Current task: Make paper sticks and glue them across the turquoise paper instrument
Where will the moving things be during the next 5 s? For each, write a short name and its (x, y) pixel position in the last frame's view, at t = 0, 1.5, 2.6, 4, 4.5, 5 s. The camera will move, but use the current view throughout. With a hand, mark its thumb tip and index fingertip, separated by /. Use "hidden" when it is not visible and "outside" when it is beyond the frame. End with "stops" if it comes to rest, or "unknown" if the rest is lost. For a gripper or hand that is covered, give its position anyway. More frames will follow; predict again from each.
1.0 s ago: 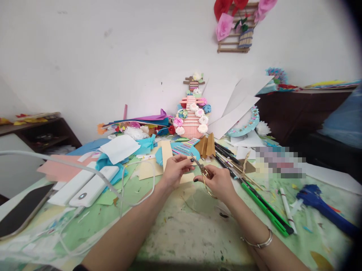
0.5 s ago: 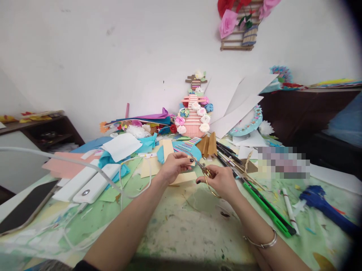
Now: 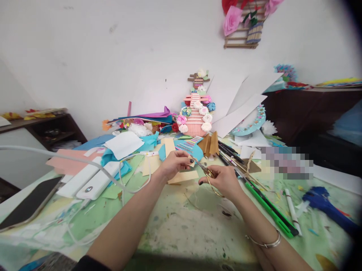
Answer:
gold-handled scissors: (206, 172) (213, 162) (209, 169) (207, 170) (206, 172) (206, 175)
tiny beige paper cutout: (191, 160) (202, 168) (197, 158) (193, 159) (190, 161) (188, 163)
left hand: (194, 162)/(190, 160) (203, 174)/(200, 178) (201, 159)/(198, 162) (199, 160)/(197, 163) (194, 165)/(191, 167) (190, 169)/(187, 171)
right hand: (197, 177)/(208, 180) (206, 167)/(206, 168) (202, 172)/(210, 174) (203, 173)/(208, 179) (204, 176)/(208, 181) (204, 178)/(206, 183)

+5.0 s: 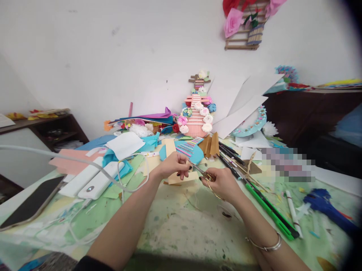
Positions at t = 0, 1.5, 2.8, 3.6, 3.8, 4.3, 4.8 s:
gold-handled scissors: (206, 175) (208, 174) (207, 173) (212, 170) (213, 167) (212, 170) (207, 174)
tiny beige paper cutout: (188, 163) (194, 163) (193, 163) (192, 161) (184, 156) stops
L-shaped beige paper sheet: (171, 151) (171, 151) (171, 151) (171, 151) (171, 151) (175, 168) (173, 155)
left hand: (191, 169)/(187, 171) (197, 164)/(194, 169) (197, 166)/(195, 170) (195, 163)/(191, 168) (185, 156)/(185, 160) (176, 153)/(166, 158) (171, 148)/(166, 151)
right hand: (204, 179)/(206, 183) (200, 175)/(208, 180) (201, 176)/(206, 178) (204, 169)/(212, 176) (206, 166)/(215, 175) (205, 169)/(209, 176) (199, 173)/(202, 175)

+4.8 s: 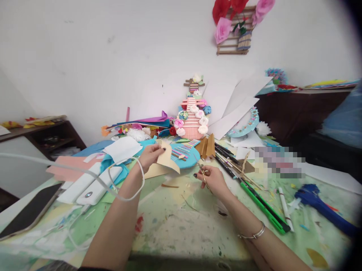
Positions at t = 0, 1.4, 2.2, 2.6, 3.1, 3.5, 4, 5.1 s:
gold-handled scissors: (203, 175) (216, 162) (202, 170) (202, 170) (202, 170) (201, 170) (201, 170) hidden
L-shaped beige paper sheet: (166, 158) (187, 154) (177, 152) (178, 152) (177, 153) (177, 154) (177, 155) (150, 146)
left hand: (167, 151)/(163, 154) (199, 167)/(198, 169) (192, 158)/(191, 160) (193, 159)/(192, 163) (193, 159)/(192, 164) (193, 159)/(192, 159) (191, 159)/(189, 153) (156, 152)/(138, 142)
right hand: (195, 174)/(198, 176) (206, 162)/(209, 163) (194, 171)/(198, 180) (195, 170)/(198, 180) (195, 169)/(201, 181) (195, 170)/(202, 181) (194, 170)/(202, 182) (198, 179)/(200, 174)

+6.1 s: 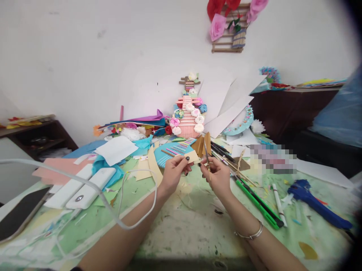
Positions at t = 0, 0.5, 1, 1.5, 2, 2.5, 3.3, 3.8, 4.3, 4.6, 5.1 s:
gold-handled scissors: (208, 163) (206, 164) (206, 165) (201, 167) (198, 171) (197, 171) (196, 172) (200, 168) (205, 163) stops
small beige paper rectangle: (192, 157) (194, 162) (195, 163) (187, 159) (186, 159) (187, 159) (185, 159) (186, 159) (193, 163) stops
left hand: (191, 158)/(193, 164) (198, 164)/(197, 167) (196, 166)/(194, 170) (189, 157)/(189, 161) (189, 157)/(189, 161) (189, 158)/(189, 161) (188, 157)/(189, 159) (187, 157)/(188, 160) (197, 164)/(195, 170) stops
right hand: (200, 164)/(202, 164) (197, 165)/(199, 170) (197, 165)/(198, 171) (193, 167)/(194, 174) (188, 172)/(192, 178) (189, 171)/(194, 180) (186, 174)/(195, 182) (191, 166)/(195, 177) (196, 164)/(197, 169) (197, 164)/(199, 170) (197, 166)/(196, 168)

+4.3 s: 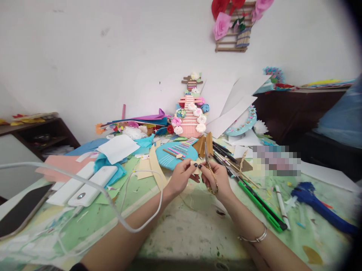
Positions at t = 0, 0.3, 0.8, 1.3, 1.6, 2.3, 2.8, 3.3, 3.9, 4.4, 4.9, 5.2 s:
gold-handled scissors: (208, 163) (208, 163) (207, 164) (207, 164) (217, 160) (200, 172) (201, 172) (204, 168) (201, 173) stops
small beige paper rectangle: (196, 163) (196, 163) (197, 163) (199, 167) (191, 160) (188, 158) (189, 159) (185, 156) (187, 159) stops
left hand: (200, 164)/(197, 170) (199, 162)/(196, 168) (200, 164)/(197, 170) (202, 168)/(201, 174) (195, 159)/(194, 162) (189, 155)/(189, 161) (190, 156)/(190, 163) (191, 157)/(188, 156) (192, 161)/(189, 164) (194, 159)/(191, 164) stops
right hand: (199, 164)/(199, 169) (200, 164)/(201, 170) (199, 166)/(199, 168) (202, 169)/(202, 172) (207, 162)/(207, 165) (191, 173)/(197, 180) (189, 174)/(198, 182) (194, 168)/(200, 177) (191, 173)/(197, 181) stops

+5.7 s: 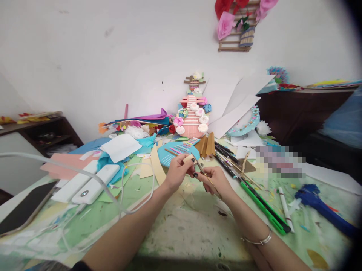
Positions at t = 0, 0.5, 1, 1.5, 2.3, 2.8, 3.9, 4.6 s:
gold-handled scissors: (203, 172) (212, 169) hidden hidden hidden hidden (230, 176) (230, 176)
small beige paper rectangle: (189, 159) (191, 160) (197, 162) (203, 164) (202, 162) (203, 165) (200, 165) (200, 167)
left hand: (197, 159)/(194, 165) (191, 155)/(193, 162) (202, 166)/(201, 166) (203, 169)/(200, 166) (203, 168)/(199, 170) (205, 169)/(196, 169) (201, 167)/(191, 166) (196, 172)/(191, 169)
right hand: (193, 174)/(201, 183) (212, 177)/(213, 174) (205, 168)/(201, 164) (208, 166)/(205, 165) (205, 166)/(207, 165) (204, 167)/(209, 168) (202, 169)/(204, 174) (203, 171)/(205, 175)

